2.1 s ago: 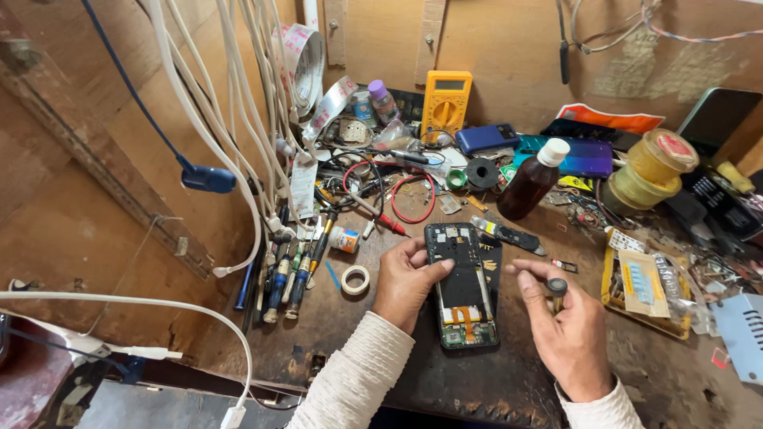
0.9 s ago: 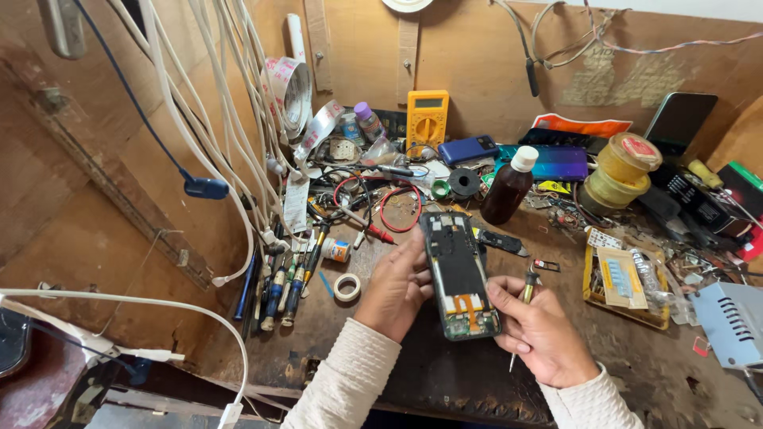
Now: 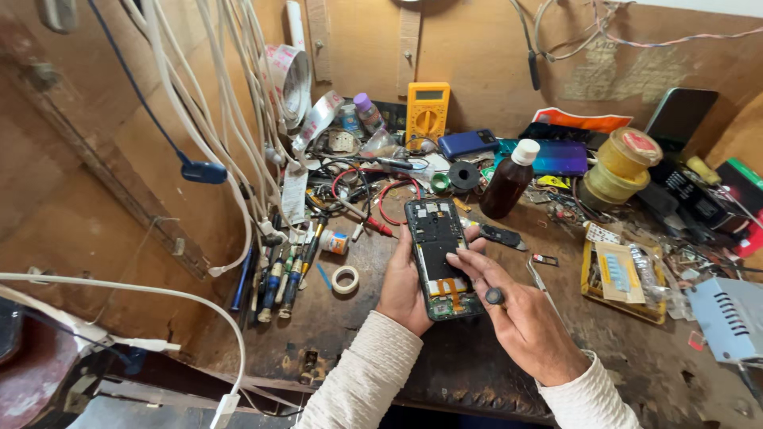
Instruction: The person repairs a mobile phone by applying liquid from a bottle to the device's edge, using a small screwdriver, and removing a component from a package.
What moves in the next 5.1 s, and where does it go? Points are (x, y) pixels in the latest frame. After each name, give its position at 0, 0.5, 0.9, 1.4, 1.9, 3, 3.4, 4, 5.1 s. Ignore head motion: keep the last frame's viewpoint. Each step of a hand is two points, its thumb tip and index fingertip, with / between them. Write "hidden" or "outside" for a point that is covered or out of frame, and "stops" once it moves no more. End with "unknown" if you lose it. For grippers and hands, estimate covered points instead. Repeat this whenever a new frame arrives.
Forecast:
black smartphone with open back: (444, 259) (441, 261) (435, 249) (447, 258) (470, 258) (461, 262) stops
small yellow screwdriver: (496, 300) (515, 306) (480, 294) (500, 280) (539, 273) (541, 282) (535, 281) (535, 279) (520, 262)
left hand: (400, 225)/(456, 217) (399, 226)/(452, 218) (415, 224)/(455, 235) (416, 228)/(442, 231) (421, 238)/(439, 216) (432, 251)/(436, 224) stops
right hand: (479, 283)/(464, 247) (487, 288)/(473, 258) (432, 300)/(451, 259) (467, 263)/(470, 253) (503, 257)/(494, 256) (494, 273)/(489, 268) (494, 275)/(491, 270) (494, 275)/(493, 269) (484, 258)/(489, 271)

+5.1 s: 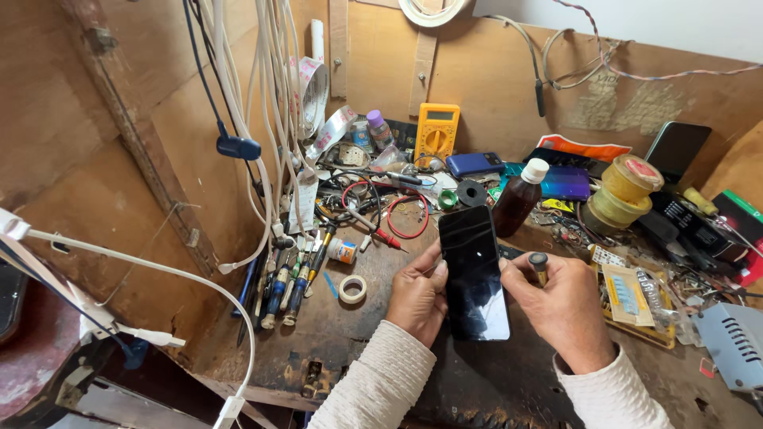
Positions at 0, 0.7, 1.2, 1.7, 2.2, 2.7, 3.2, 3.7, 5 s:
black smartphone with open back: (473, 273) (476, 274) (478, 273) (478, 279) (474, 271) (472, 271) (471, 266) (449, 262) (465, 310)
small yellow screwdriver: (540, 272) (543, 253) (544, 247) (551, 260) (554, 288) (567, 313) (575, 289) (558, 258) (554, 255)
black and yellow utility knife: (508, 251) (508, 251) (508, 251) (508, 251) (508, 251) (508, 251) (508, 251) (508, 251) (533, 251)
left hand: (450, 261)/(451, 233) (450, 264)/(453, 236) (450, 266)/(451, 238) (451, 267)/(450, 238) (447, 264)/(445, 236) (447, 263)/(442, 235) (437, 260)/(442, 242) (420, 250)/(422, 239) (438, 290)/(442, 270)
right hand: (503, 267)/(507, 281) (501, 253)/(495, 250) (503, 246)/(502, 251) (509, 258)/(506, 251) (506, 283)/(508, 266) (518, 309)/(519, 289) (569, 294)/(573, 272) (557, 264)/(559, 252) (535, 261)/(540, 256)

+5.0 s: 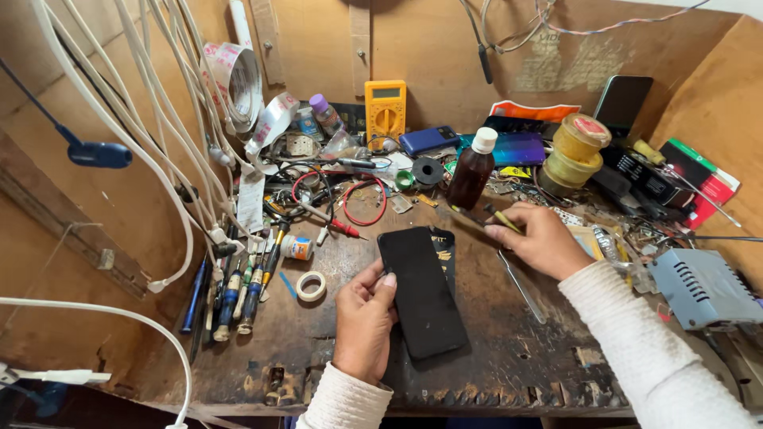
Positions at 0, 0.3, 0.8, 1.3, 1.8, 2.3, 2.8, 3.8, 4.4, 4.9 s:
black smartphone with open back: (422, 292) (422, 291) (421, 293) (421, 292) (411, 277) (422, 276) (419, 280) (419, 283) (431, 292) (431, 292)
small yellow screwdriver: (508, 223) (529, 221) (546, 241) (559, 236) (449, 294) (458, 293) (499, 263) (503, 276) (482, 251) (481, 261)
black and yellow utility knife: (479, 224) (492, 219) (509, 237) (510, 243) (504, 245) (504, 245) (504, 245) (504, 245) (504, 245) hidden
left hand: (392, 277)/(396, 254) (393, 277)/(393, 256) (393, 277)/(394, 255) (394, 277)/(396, 254) (352, 260)/(391, 253) (363, 247)/(404, 238) (399, 270)/(398, 247) (393, 264)/(386, 254) (396, 248)/(378, 236) (405, 244)/(395, 232)
right hand: (490, 232)/(495, 226) (514, 228)/(511, 237) (524, 254)/(539, 252) (528, 241)/(543, 238) (408, 327)/(443, 261) (413, 322)/(448, 271) (487, 263)/(492, 258) (500, 282)/(499, 269) (474, 251)/(485, 247) (443, 182)/(497, 157)

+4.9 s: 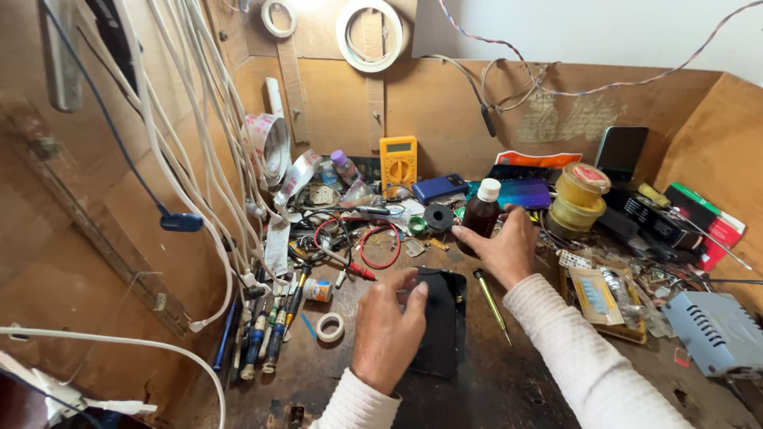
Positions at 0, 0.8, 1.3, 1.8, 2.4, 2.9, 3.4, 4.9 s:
black smartphone with open back: (436, 324) (436, 324) (436, 324) (436, 324) (453, 331) (453, 324) (430, 298) (431, 292)
brown bottle: (479, 222) (506, 295) (524, 294) (531, 291) (529, 293) stops
white bottle cap: (489, 189) (502, 239) (457, 241) (477, 257) stops
left hand: (420, 287)/(411, 276) (533, 247)/(516, 227) (473, 245)/(468, 228) (485, 262)/(483, 241) (463, 316)/(408, 276) (445, 296)/(421, 280) (414, 269)/(414, 273) (372, 254)/(425, 245)
right hand: (457, 229)/(507, 206) (490, 308)/(501, 289) (503, 303)/(526, 276) (508, 305)/(537, 273) (507, 308)/(531, 286) stops

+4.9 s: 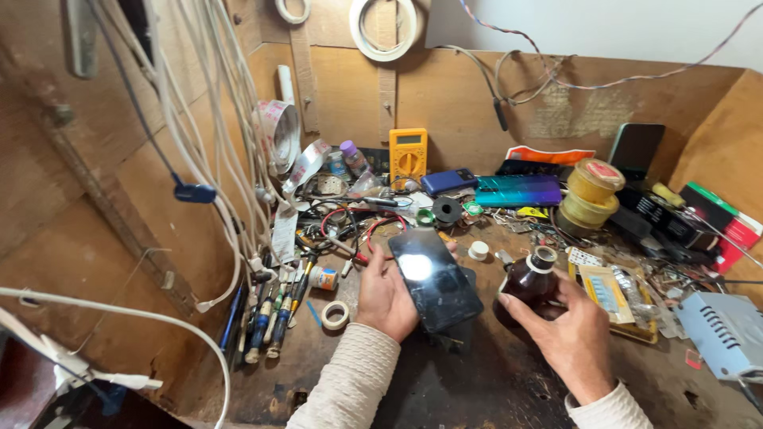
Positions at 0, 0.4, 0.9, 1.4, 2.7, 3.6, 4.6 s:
black smartphone with open back: (435, 280) (420, 277) (414, 261) (434, 247) stops
brown bottle: (529, 286) (510, 275) (482, 278) (478, 256) (468, 262) (460, 260) (455, 261)
left hand: (377, 242)/(430, 234) (371, 244)/(415, 239) (370, 234)/(410, 229) (395, 221)/(432, 208) stops
right hand: (507, 299)/(531, 276) (493, 304)/(514, 250) (486, 304)/(473, 250) (490, 273)/(469, 229) (484, 271)/(458, 235) (474, 268)/(451, 233) (468, 272)/(445, 235)

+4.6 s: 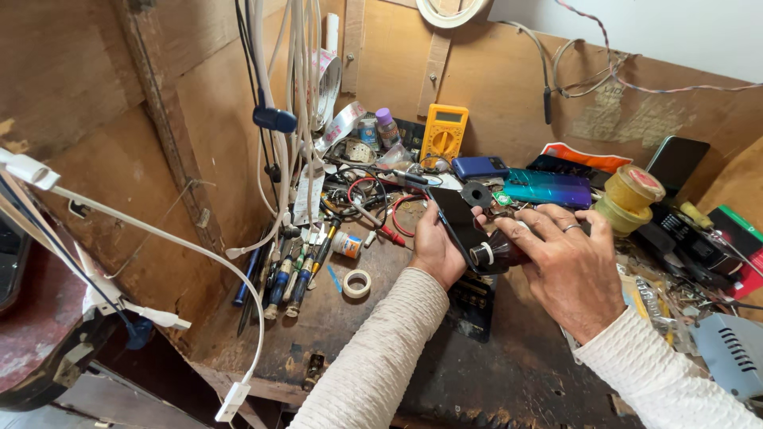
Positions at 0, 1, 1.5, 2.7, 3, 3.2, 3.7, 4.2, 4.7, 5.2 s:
black smartphone with open back: (465, 229) (467, 230) (474, 233) (485, 242) (486, 243) (486, 243) (491, 251) (501, 260) stops
brown bottle: (507, 248) (520, 244) (518, 242) (516, 245) (516, 244) (515, 243) (518, 239) (529, 234) stops
left hand: (428, 199)/(468, 196) (433, 199)/(462, 198) (439, 200)/(471, 198) (462, 203)/(497, 204) (465, 209)/(495, 214) (465, 210)/(496, 217) (471, 206)/(501, 213) (482, 213)/(520, 218) stops
right hand: (517, 262)/(502, 220) (528, 263)/(517, 217) (527, 259)/(515, 214) (524, 263)/(513, 218) (523, 263)/(513, 218) (522, 261)/(513, 215) (520, 260)/(515, 213) (528, 255)/(528, 208) (526, 261)/(523, 212) (524, 258)/(520, 210)

